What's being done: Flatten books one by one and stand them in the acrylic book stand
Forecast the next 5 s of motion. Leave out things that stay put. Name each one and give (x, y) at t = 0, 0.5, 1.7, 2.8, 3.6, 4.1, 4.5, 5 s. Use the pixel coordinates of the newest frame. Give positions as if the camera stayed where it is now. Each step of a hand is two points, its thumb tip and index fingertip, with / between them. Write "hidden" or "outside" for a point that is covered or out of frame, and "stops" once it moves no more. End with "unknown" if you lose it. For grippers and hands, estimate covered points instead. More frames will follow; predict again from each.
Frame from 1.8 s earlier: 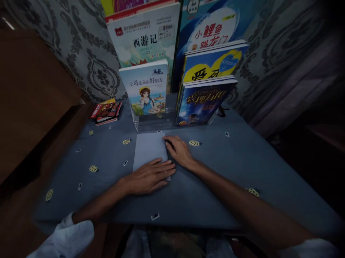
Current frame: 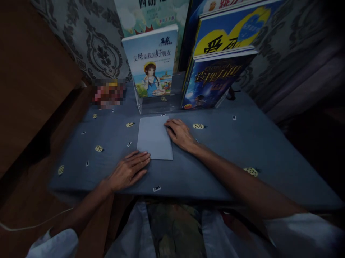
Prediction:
gray notebook: (155, 137) (155, 137) (154, 123) stops
left hand: (145, 170)/(154, 159) (174, 172)/(180, 158) (148, 139)/(150, 140) (157, 137)/(161, 128) (173, 144)/(180, 134) (149, 137)/(155, 127) (138, 122)/(140, 115) (130, 140)/(135, 131)
right hand: (168, 129)/(162, 127) (165, 127)/(161, 123) (175, 136)/(170, 133) (174, 118)/(166, 114) (172, 121)/(167, 114) stops

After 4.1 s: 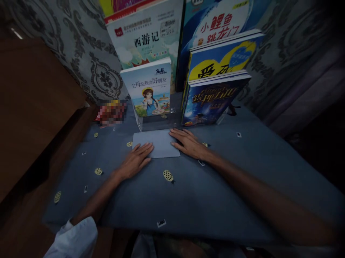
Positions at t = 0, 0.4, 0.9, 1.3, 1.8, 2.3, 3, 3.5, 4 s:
gray notebook: (156, 143) (156, 143) (156, 143) (156, 143) (156, 143) (154, 147) (153, 152) (163, 161) (162, 161)
left hand: (150, 158)/(156, 147) (138, 142)/(140, 134) (130, 162)/(135, 152) (143, 170)/(150, 159) (176, 165)/(181, 156) (159, 163)/(161, 152) (147, 166)/(159, 159) (158, 164)/(155, 169) (143, 147)/(140, 147)
right hand: (171, 143)/(167, 134) (171, 143)/(167, 133) (171, 143)/(167, 133) (171, 143)/(167, 133) (172, 143)/(167, 134) (171, 146)/(168, 143) (171, 155)/(167, 153) (183, 138)/(174, 150) (187, 131)/(171, 140)

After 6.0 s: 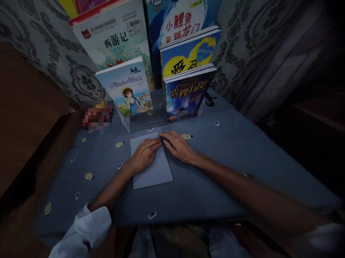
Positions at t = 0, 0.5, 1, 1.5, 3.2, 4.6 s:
gray notebook: (151, 161) (151, 161) (151, 161) (151, 161) (150, 162) (122, 83)
left hand: (155, 149)/(165, 144) (162, 177)/(175, 174) (153, 174)/(166, 169) (132, 157)/(138, 149) (135, 158)/(136, 152) (99, 93)/(105, 88)
right hand: (164, 141)/(155, 136) (162, 146)/(155, 142) (160, 150)/(155, 143) (160, 150)/(155, 143) (157, 162)/(154, 149) (141, 92)/(136, 77)

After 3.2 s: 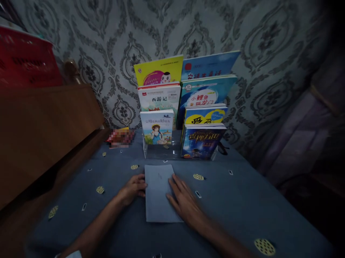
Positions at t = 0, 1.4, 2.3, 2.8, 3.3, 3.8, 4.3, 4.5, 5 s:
gray notebook: (162, 191) (158, 122) (157, 131) (154, 133) (157, 129) (157, 129) (158, 130) (158, 131) (158, 128)
left hand: (149, 183)/(149, 178) (142, 125)/(147, 123) (143, 127)/(140, 113) (146, 132)/(142, 115) (141, 150)/(142, 138) (144, 132)/(144, 124) (145, 133)/(145, 124) (143, 134)/(143, 126) (130, 141)/(127, 138)
right hand: (168, 194)/(166, 180) (172, 131)/(170, 122) (168, 131)/(168, 113) (169, 140)/(164, 125) (166, 162)/(159, 152) (168, 136)/(174, 124) (166, 136)/(172, 124) (167, 139)/(173, 126) (158, 177)/(154, 167)

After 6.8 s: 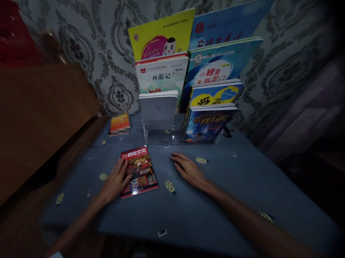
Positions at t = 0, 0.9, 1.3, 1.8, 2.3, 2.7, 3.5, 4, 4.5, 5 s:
red folk culture book: (138, 171) (197, 178) stops
left hand: (130, 174)/(128, 161) (189, 182)/(181, 163) (184, 170)/(179, 156) (182, 167)/(178, 153) (182, 167)/(178, 151) (182, 167)/(178, 153) (199, 168)/(199, 154) (215, 186)/(221, 176) (225, 215)/(241, 201) (178, 164)/(180, 153)
right hand: (175, 163)/(168, 158) (204, 160)/(196, 154) (203, 161)/(196, 156) (189, 164)/(180, 156) (188, 163)/(179, 154) (202, 156)/(193, 149) (206, 148)/(198, 143) (206, 149)/(197, 145) (204, 152)/(195, 147) (203, 154)/(194, 148)

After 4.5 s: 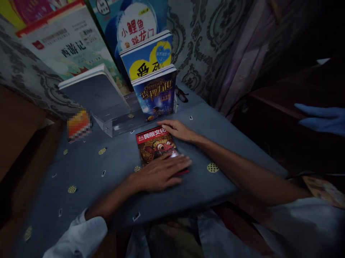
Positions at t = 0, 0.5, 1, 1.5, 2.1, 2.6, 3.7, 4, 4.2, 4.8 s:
red folk culture book: (160, 152) (160, 152) (160, 152) (160, 152) (160, 152) (160, 152) (166, 180) (163, 180) (154, 183) (145, 153)
left hand: (180, 178)/(191, 160) (141, 147)/(143, 135) (151, 196)/(157, 175) (152, 202)/(158, 180) (153, 202)/(157, 180) (154, 204)/(158, 183) (147, 225)/(157, 211) (150, 220)/(156, 202) (123, 214)/(135, 203) (112, 143)/(106, 134)
right hand: (161, 126)/(154, 124) (161, 128)/(154, 125) (160, 133)/(153, 128) (149, 147)/(142, 144) (150, 148)/(148, 136) (145, 182)/(141, 161) (187, 216)/(169, 207) (184, 224)/(160, 223) (171, 217)/(146, 207) (150, 148)/(148, 145)

